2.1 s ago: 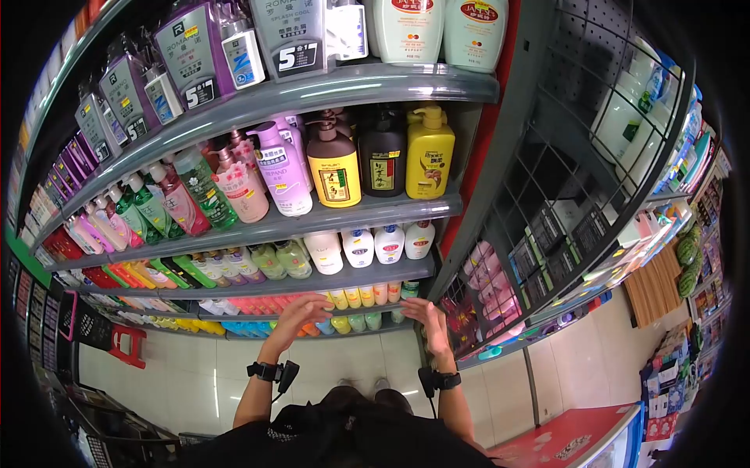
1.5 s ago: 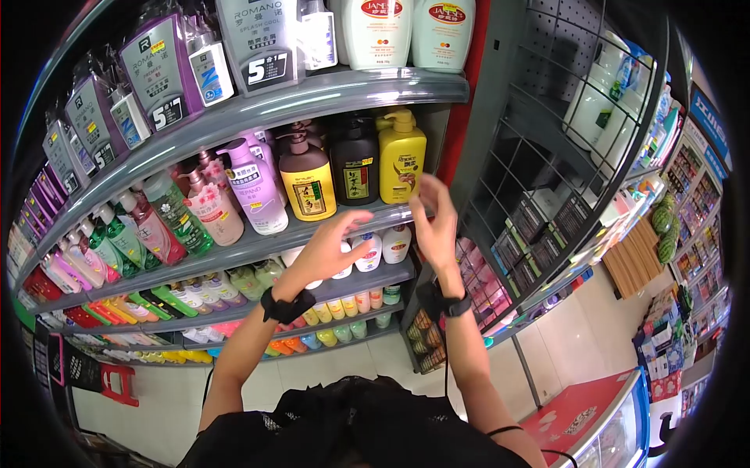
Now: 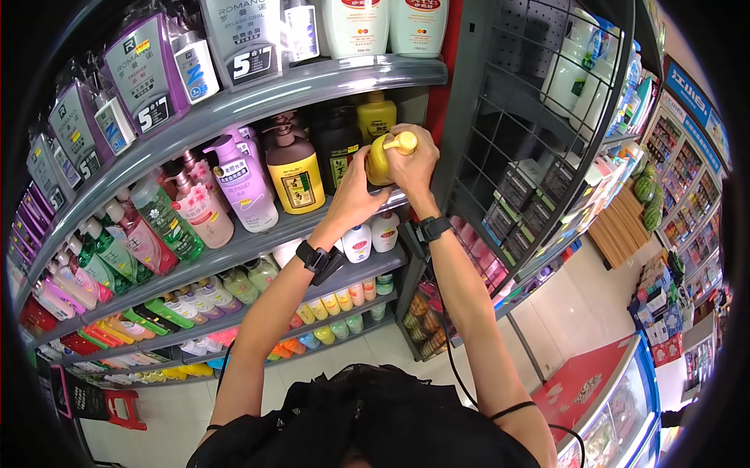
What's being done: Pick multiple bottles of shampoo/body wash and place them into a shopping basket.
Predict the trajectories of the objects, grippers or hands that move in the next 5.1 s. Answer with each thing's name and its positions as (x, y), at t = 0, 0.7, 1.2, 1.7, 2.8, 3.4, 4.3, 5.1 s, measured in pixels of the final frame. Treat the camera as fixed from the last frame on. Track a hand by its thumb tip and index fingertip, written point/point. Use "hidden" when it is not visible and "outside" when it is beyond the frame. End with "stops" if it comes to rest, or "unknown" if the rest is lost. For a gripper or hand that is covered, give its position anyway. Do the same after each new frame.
yellow pump bottle: (384, 159) (401, 263) (335, 360) (237, 434) (111, 454) hidden hidden hidden
left hand: (391, 188)/(372, 147) (402, 285)/(385, 239) (347, 394)/(317, 353) outside/(214, 435) (111, 460)/(103, 450) unknown
right hand: (392, 138)/(399, 133) (413, 249)/(421, 238) (344, 385)/(330, 329) (219, 454)/(208, 418) (99, 455)/(92, 442) unknown

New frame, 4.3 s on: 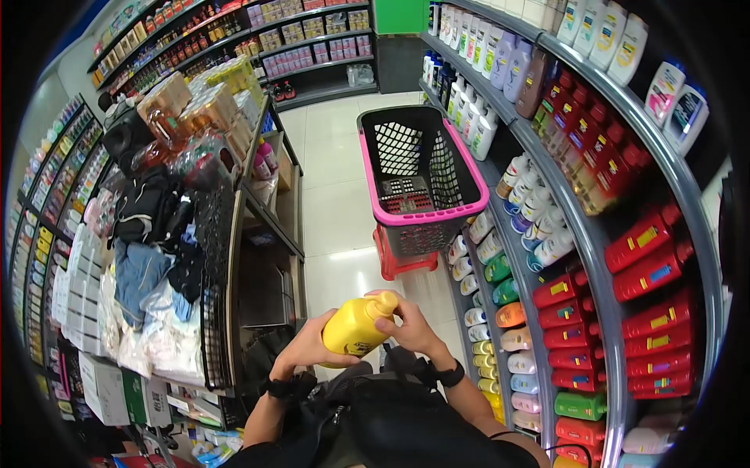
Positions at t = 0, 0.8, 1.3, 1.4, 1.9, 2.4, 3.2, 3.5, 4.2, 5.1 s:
yellow pump bottle: (356, 326) (333, 175) (350, 139) (360, 135) (404, 134) (411, 165) (418, 173) stops
left hand: (358, 360)/(354, 317) (309, 154)/(323, 141) (325, 110)/(345, 101) (337, 104)/(357, 97) (393, 108)/(411, 107) (407, 139)/(412, 143) (411, 150)/(422, 155) (415, 142)/(428, 146) (412, 133)/(417, 137) (370, 75)/(378, 76)
right hand: (373, 321)/(369, 296) (328, 132)/(337, 126) (336, 94)/(348, 95) (350, 89)/(361, 92) (406, 93)/(417, 100) (418, 129)/(427, 141) (426, 139)/(429, 155) (423, 143)/(425, 159) (409, 141)/(414, 152) (385, 113)/(390, 119)

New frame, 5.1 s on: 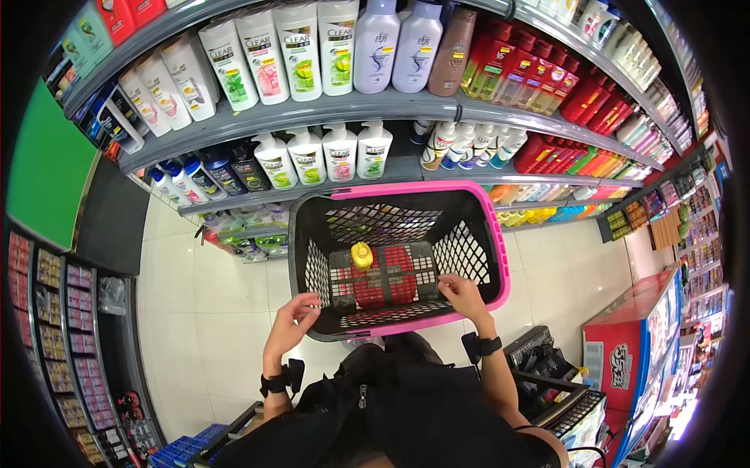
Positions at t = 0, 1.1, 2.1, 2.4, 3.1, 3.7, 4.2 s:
left hand: (320, 315)/(320, 298) (546, 329)/(541, 316) (612, 254)/(609, 252) (617, 238)/(616, 236) (642, 234)/(639, 233) (651, 220)/(649, 219) (652, 216)/(649, 215)
right hand: (440, 288)/(440, 282) (554, 326)/(551, 322) (611, 293)/(608, 293) (621, 276)/(619, 277) (644, 254)/(642, 254) (657, 238)/(655, 239) (657, 234)/(655, 235)

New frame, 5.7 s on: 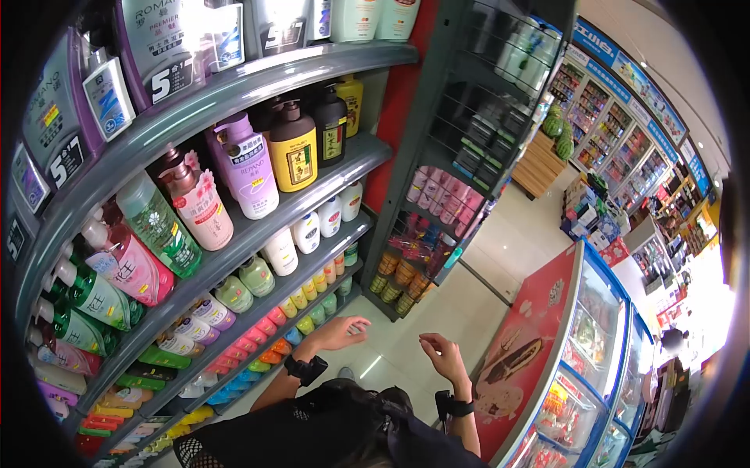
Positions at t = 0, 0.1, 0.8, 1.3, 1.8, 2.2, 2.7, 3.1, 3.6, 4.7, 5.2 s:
black pump bottle: (330, 125) (330, 125) (330, 125) (330, 125) (330, 125) (330, 125) (330, 125) (329, 126) (349, 129) (391, 198) (378, 251)
left hand: (366, 338)/(368, 324) (358, 331)/(359, 318) (350, 285)/(344, 276) (372, 247)/(363, 239) (360, 211)/(350, 192) (348, 169)/(337, 138) (338, 138)/(328, 112) (365, 137)/(357, 114) (371, 142)/(362, 119) (429, 206)/(406, 182) (429, 244)/(401, 232)
right hand: (423, 342)/(423, 335) (415, 330)/(414, 324) (399, 258)/(395, 252) (405, 225)/(397, 220) (390, 192)/(382, 184) (373, 138)/(364, 125) (365, 100)/(373, 89) (332, 105)/(349, 83) (360, 101)/(368, 96) (426, 153)/(423, 154) (405, 202)/(388, 191)

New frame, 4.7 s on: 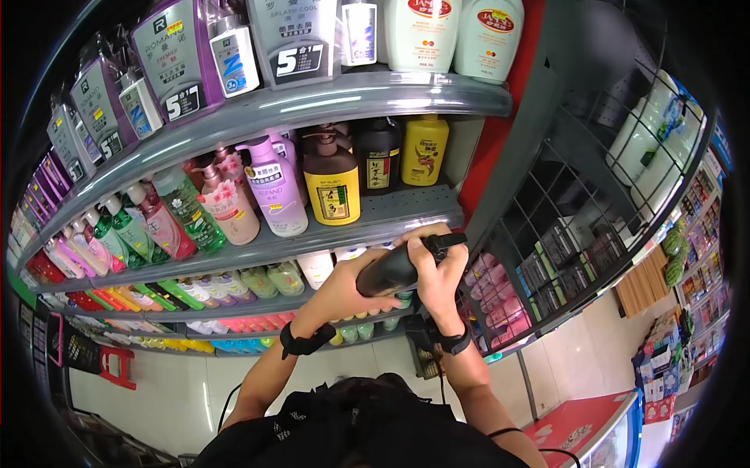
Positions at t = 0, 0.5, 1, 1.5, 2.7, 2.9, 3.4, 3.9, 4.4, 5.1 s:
black pump bottle: (398, 269) (364, 311) (298, 354) (196, 412) (95, 397) (87, 391) (66, 387) (53, 383) hidden hidden
left hand: (397, 304)/(392, 264) (381, 341)/(369, 311) (304, 391)/(295, 360) (188, 442)/(185, 422) (86, 395)/(90, 395) (80, 390)/(84, 390) (61, 388)/(65, 387) unknown
right hand: (409, 243)/(407, 242) (379, 285)/(373, 264) (289, 355)/(289, 325) (176, 418)/(173, 392) (79, 390)/(81, 385) (72, 385)/(74, 380) (55, 382)/(57, 377) unknown

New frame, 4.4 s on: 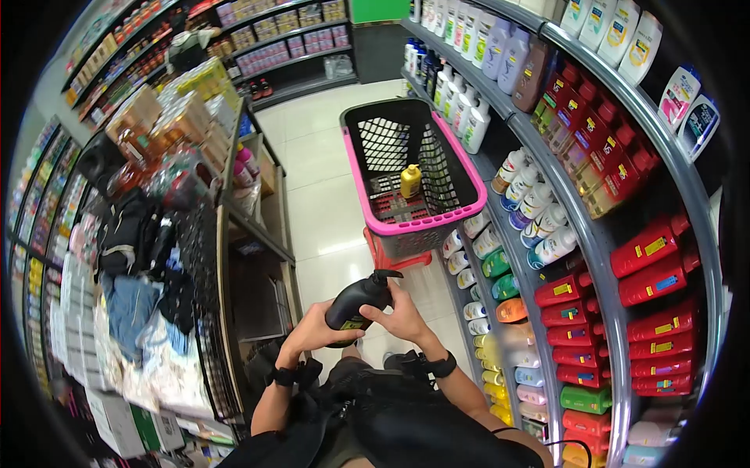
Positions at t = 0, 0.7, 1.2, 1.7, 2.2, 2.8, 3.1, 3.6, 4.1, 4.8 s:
black pump bottle: (356, 307) (315, 179) (350, 136) (397, 130) (407, 150) (411, 169) (410, 173) (407, 174) stops
left hand: (362, 335)/(355, 312) (294, 179)/(301, 163) (332, 130)/(341, 113) (384, 119)/(397, 108) (392, 143)/(416, 137) (404, 147)/(404, 141) (409, 153)/(411, 148) (407, 152)/(407, 149) (398, 133)/(401, 134) (343, 105)/(357, 105)
right hand: (361, 309)/(367, 284) (317, 149)/(319, 157) (349, 103)/(354, 108) (396, 103)/(407, 113) (407, 122)/(418, 125) (408, 151)/(423, 158) (408, 158)/(423, 164) (400, 159)/(420, 169) (405, 145)/(411, 151) (355, 133)/(366, 134)

